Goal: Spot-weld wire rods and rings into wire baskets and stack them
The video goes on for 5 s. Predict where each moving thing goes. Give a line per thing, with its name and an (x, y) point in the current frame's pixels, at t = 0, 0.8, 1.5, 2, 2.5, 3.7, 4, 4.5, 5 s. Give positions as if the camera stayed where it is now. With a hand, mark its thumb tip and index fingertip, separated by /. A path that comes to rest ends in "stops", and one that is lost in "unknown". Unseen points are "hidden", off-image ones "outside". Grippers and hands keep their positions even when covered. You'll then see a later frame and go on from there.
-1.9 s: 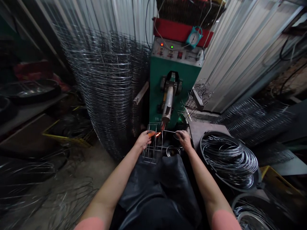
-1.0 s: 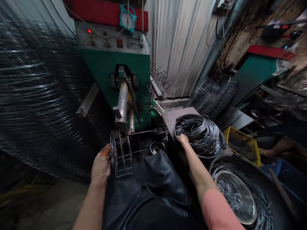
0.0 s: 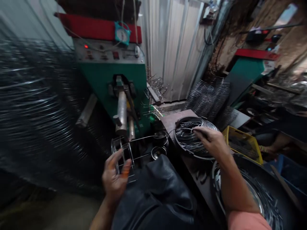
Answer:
round wire basket with handle: (123, 158) (124, 161) (126, 155) (126, 153) (127, 150) (126, 151) (125, 151) (115, 169) (119, 191)
curved wire rod: (180, 129) (134, 150) (134, 145) (134, 142) (133, 138) (133, 138) (134, 138) (136, 157) (138, 140)
right hand: (194, 132)/(190, 129) (141, 149)/(139, 149) (141, 143)/(141, 143) (139, 140)/(139, 140) (138, 136)/(138, 137) (138, 136)/(139, 137) (138, 137)/(139, 138) (154, 153)/(152, 142) (166, 159)/(159, 154)

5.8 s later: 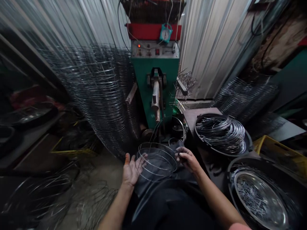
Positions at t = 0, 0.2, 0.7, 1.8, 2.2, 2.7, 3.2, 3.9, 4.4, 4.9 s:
round wire basket with handle: (157, 160) (155, 159) (154, 150) (155, 132) (155, 131) (156, 131) (156, 131) (154, 129) stops
curved wire rod: (179, 121) (174, 125) (171, 126) (163, 122) (162, 121) (162, 120) (162, 120) (161, 119) stops
left hand: (131, 155)/(138, 153) (129, 155)/(134, 153) (156, 162)/(150, 155) (154, 127)/(148, 128) (153, 125)/(148, 126) (153, 124)/(148, 126) (154, 124)/(148, 126) (152, 124)/(146, 125) (150, 122)/(144, 124) (150, 121)/(145, 123)
right hand: (179, 154)/(177, 151) (169, 149)/(169, 148) (163, 137)/(165, 136) (163, 116)/(166, 116) (162, 114)/(165, 115) (163, 115)/(165, 116) (163, 115)/(165, 117) (163, 113)/(164, 114) (160, 113)/(161, 114) (160, 112)/(161, 113)

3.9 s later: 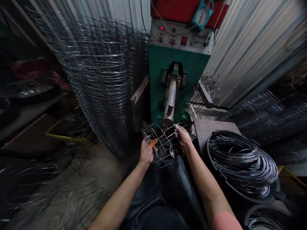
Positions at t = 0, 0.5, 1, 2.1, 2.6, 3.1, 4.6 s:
round wire basket with handle: (159, 145) (157, 144) (158, 142) (145, 182) outside (156, 219) (159, 196)
curved wire rod: (170, 134) (168, 133) (168, 130) (179, 161) (169, 141) (163, 142) (164, 131)
left hand: (158, 139)/(150, 136) (156, 136)/(148, 135) (157, 134)/(150, 133) (120, 167)/(125, 154) (147, 156)/(144, 136) (156, 148)/(157, 142) (156, 133)/(160, 132)
right hand: (174, 126)/(175, 126) (171, 124)/(172, 125) (171, 123)/(171, 123) (200, 166)/(194, 157) (186, 151)/(182, 141) (176, 146)/(173, 145) (173, 136)/(168, 133)

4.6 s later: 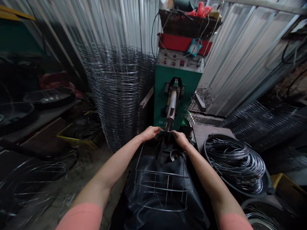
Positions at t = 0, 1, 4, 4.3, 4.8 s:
round wire basket with handle: (161, 185) (161, 188) (144, 176) (148, 174) (149, 171)
left hand: (160, 132)/(163, 131) (160, 132)/(163, 131) (141, 181)/(133, 168) (143, 179)/(134, 167) (145, 176)/(138, 162)
right hand: (173, 135)/(170, 133) (172, 134)/(171, 134) (179, 162)/(180, 165) (168, 152)/(169, 157) (171, 147)/(171, 154)

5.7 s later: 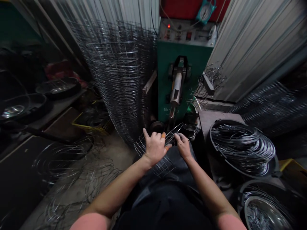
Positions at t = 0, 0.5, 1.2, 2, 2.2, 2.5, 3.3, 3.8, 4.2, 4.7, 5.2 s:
round wire basket with handle: (154, 155) (157, 152) (156, 139) (155, 135) (155, 136) (155, 137) (158, 152) (150, 147) (152, 148) (155, 149) (160, 151)
short wire piece: hidden hidden hidden hidden hidden hidden hidden hidden hidden (265, 223) (270, 208)
left hand: (171, 144)/(167, 135) (172, 136)/(169, 133) (171, 125)/(168, 123) (170, 121)/(166, 121) (168, 120)/(165, 120) (169, 120)/(165, 119) (149, 168)/(158, 164) (150, 172)/(147, 162) unknown
right hand: (175, 133)/(175, 140) (175, 127)/(175, 133) (174, 118)/(174, 123) (173, 142)/(170, 143) (172, 139)/(170, 141) (172, 140)/(169, 142) (177, 138)/(175, 141) (217, 165)/(214, 164) outside/(266, 226) (264, 222)/(261, 218) (266, 206)/(264, 206)

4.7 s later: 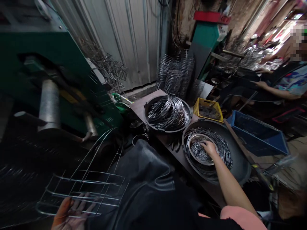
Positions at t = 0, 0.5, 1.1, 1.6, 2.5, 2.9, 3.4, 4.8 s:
round wire basket with handle: (84, 194) (94, 188) (79, 194) (79, 184) (79, 174) (76, 177) (78, 175) (69, 175)
short wire piece: (201, 143) (196, 135) (92, 149) (94, 144) (88, 136) (89, 132) hidden hidden
left hand: (77, 204)/(75, 196) (87, 196)/(82, 194) (70, 204)/(76, 199) (72, 190)/(76, 189) (65, 181)/(74, 178) (60, 178)/(67, 178) (58, 176)/(66, 179) (50, 178)/(59, 179)
right hand: (201, 143)/(200, 142) (194, 136)/(195, 137) (89, 149)/(97, 152) (90, 144)/(97, 148) (86, 136)/(91, 138) (89, 132)/(92, 134) (91, 132)/(91, 133) (82, 132)/(85, 132)

